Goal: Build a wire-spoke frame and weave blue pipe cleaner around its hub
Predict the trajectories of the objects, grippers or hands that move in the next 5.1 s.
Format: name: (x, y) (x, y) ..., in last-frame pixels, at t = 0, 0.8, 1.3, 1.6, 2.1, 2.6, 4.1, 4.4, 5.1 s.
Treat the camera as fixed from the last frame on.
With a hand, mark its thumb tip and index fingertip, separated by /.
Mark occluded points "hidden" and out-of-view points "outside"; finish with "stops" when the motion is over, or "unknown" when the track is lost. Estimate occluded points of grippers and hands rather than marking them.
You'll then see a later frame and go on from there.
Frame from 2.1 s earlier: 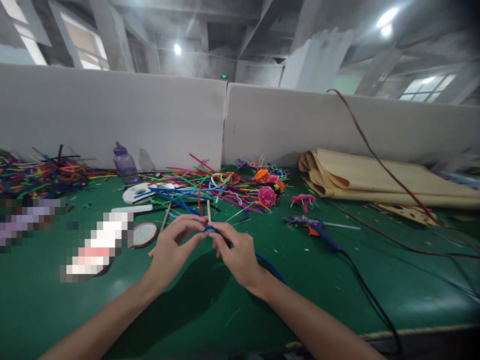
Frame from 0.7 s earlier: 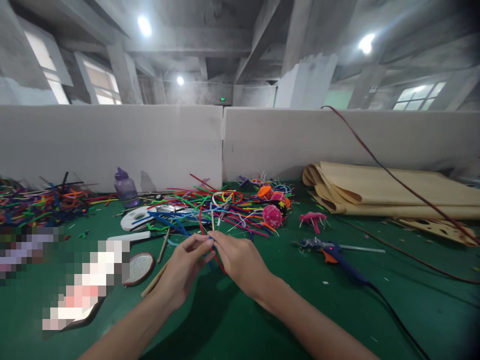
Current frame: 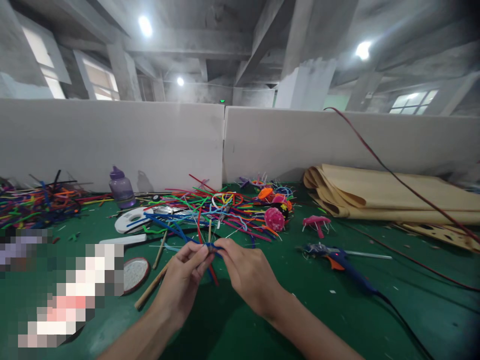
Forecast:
wire-spoke frame with blue pipe cleaner: (211, 247) (214, 248) (220, 243) (222, 244) (214, 248) (211, 247) (212, 258) (213, 257) (216, 253)
left hand: (208, 247)/(203, 249) (212, 250)/(211, 250) (212, 257)/(217, 244) (200, 250)/(202, 235) (215, 249)/(214, 250) (209, 249)/(210, 255) (212, 255)/(209, 261) (213, 257)/(211, 261) (214, 255)/(211, 256)
right hand: (223, 254)/(213, 245) (218, 251)/(212, 248) (226, 245)/(223, 245) (229, 246)/(225, 244) (223, 254)/(215, 244) (215, 261)/(212, 246) (216, 268)/(214, 253) (216, 267)/(216, 256) (221, 262)/(216, 251)

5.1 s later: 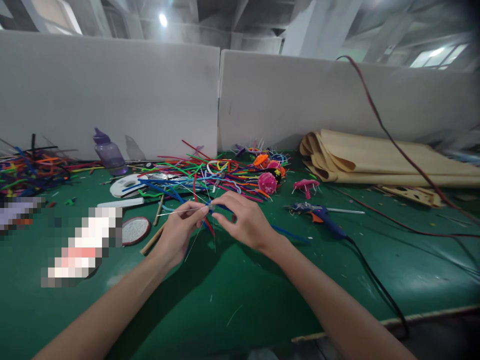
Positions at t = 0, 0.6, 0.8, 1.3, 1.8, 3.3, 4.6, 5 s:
blue hot glue gun: (318, 213) (318, 213) (318, 213) (318, 213) (318, 213) (318, 213) (318, 212) (306, 196)
left hand: (209, 209)/(206, 210) (206, 210)/(203, 210) (209, 211)/(209, 207) (211, 210)/(208, 198) (212, 210)/(210, 191) (204, 208)/(196, 193) (209, 213)/(204, 200) (211, 214)/(206, 202)
right hand: (216, 214)/(211, 206) (216, 207)/(216, 210) (218, 207)/(217, 211) (224, 205)/(222, 209) (220, 210)/(218, 213) (212, 211)/(211, 212) (313, 219)/(334, 227) (298, 216)/(315, 202)

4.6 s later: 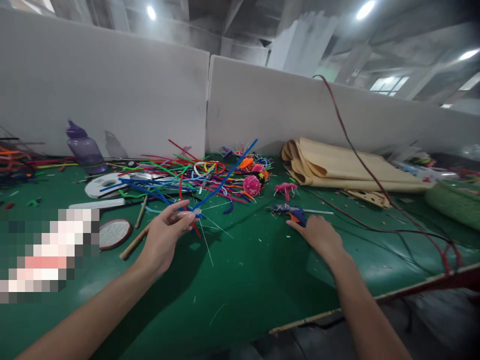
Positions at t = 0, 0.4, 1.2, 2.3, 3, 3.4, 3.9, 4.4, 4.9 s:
wire-spoke frame with blue pipe cleaner: (197, 213) (199, 215) (200, 218) (180, 199) (165, 179) (161, 188) (185, 205) (188, 211) (190, 212)
blue hot glue gun: (295, 213) (285, 198) (249, 206) (299, 213) stops
flat wooden stick: (137, 242) (137, 242) (137, 242) (137, 242) (137, 242) (129, 263) (201, 217) (204, 217) (205, 219)
left hand: (194, 215)/(190, 201) (197, 215)/(192, 203) (199, 217)/(195, 204) (179, 202)/(170, 189) (162, 181)/(158, 168) (158, 189)/(155, 177) (179, 204)/(179, 192) (185, 211)/(187, 198) (187, 212)/(188, 199)
right hand: (291, 219)/(308, 226) (278, 217)/(293, 204) (251, 227)/(258, 210) (294, 219)/(305, 217) (157, 246)/(150, 242) (149, 259)/(148, 260) (211, 220)/(206, 217) (212, 222)/(207, 218) (213, 224)/(207, 220)

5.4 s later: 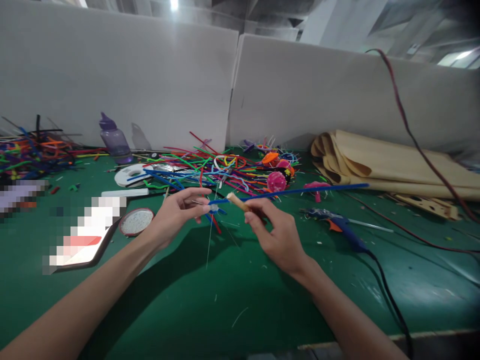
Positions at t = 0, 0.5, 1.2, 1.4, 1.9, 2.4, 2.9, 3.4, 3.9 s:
wire-spoke frame with blue pipe cleaner: (213, 207) (214, 210) (215, 207) (216, 206) (216, 206) (217, 206) (217, 205) (221, 213) (225, 218)
flat wooden stick: (243, 206) (237, 219) (242, 221) (241, 222) (239, 225) (238, 227) (262, 208) (251, 219) (253, 218)
left hand: (211, 207)/(211, 191) (212, 209)/(213, 195) (213, 208)/(211, 193) (213, 208)/(211, 194) (214, 208)/(210, 194) (216, 208)/(210, 197) (215, 207)/(211, 193) (219, 213)/(217, 199) (223, 219)/(222, 204)
right hand: (247, 214)/(241, 211) (242, 224)/(235, 217) (246, 226)/(239, 220) (243, 226)/(239, 224) (241, 228)/(238, 227) (238, 229)/(235, 226) (259, 206)/(256, 207) (246, 226)/(249, 218) (248, 224)/(250, 216)

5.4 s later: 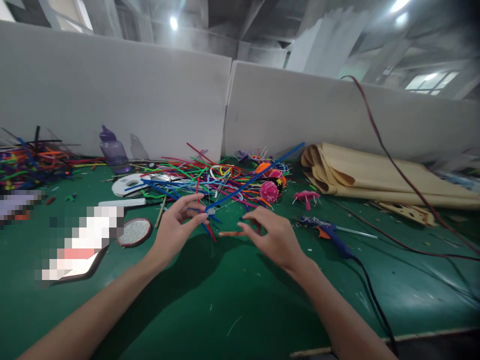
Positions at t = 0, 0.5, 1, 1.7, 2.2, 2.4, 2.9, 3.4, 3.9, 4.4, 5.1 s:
wire-spoke frame with blue pipe cleaner: (210, 211) (213, 213) (209, 214) (213, 225) (207, 217) (205, 212) (208, 214) stops
flat wooden stick: (234, 234) (215, 266) stops
left hand: (207, 213)/(204, 196) (208, 217)/(205, 191) (207, 215)/(201, 188) (212, 225)/(209, 195) (206, 216)/(201, 190) (204, 212)/(196, 187) (205, 215)/(197, 190) (205, 215)/(196, 192) (206, 215)/(197, 190) (205, 213)/(194, 189) (205, 212)/(199, 190)
right hand: (243, 225)/(243, 222) (226, 207)/(218, 208) (221, 205)/(215, 206) (236, 175)/(240, 182) (250, 166)/(250, 170) (264, 195)/(263, 198) (230, 220)/(229, 204) (218, 213)/(219, 218) (218, 215)/(218, 211) (217, 215)/(214, 219) (218, 214)/(212, 217)

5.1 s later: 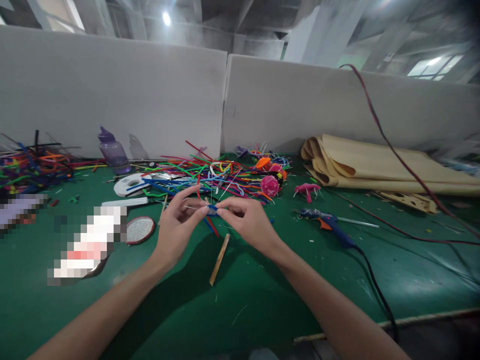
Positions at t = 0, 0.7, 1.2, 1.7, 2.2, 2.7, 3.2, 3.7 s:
wire-spoke frame with blue pipe cleaner: (212, 209) (214, 213) (208, 212) (201, 203) (202, 205) (206, 200) (230, 186) (218, 209)
left hand: (207, 208)/(199, 186) (212, 213)/(204, 186) (205, 212)/(201, 190) (197, 202)/(190, 201) (199, 204)/(192, 209) (201, 205)/(196, 199) (202, 201)/(196, 186) (214, 215)/(212, 209)
right hand: (220, 209)/(214, 212) (230, 206)/(227, 209) (230, 218)/(222, 220) (215, 220)/(206, 209) (208, 214)/(210, 222) (215, 208)/(222, 198) (239, 190)/(240, 191) (228, 207)/(222, 209)

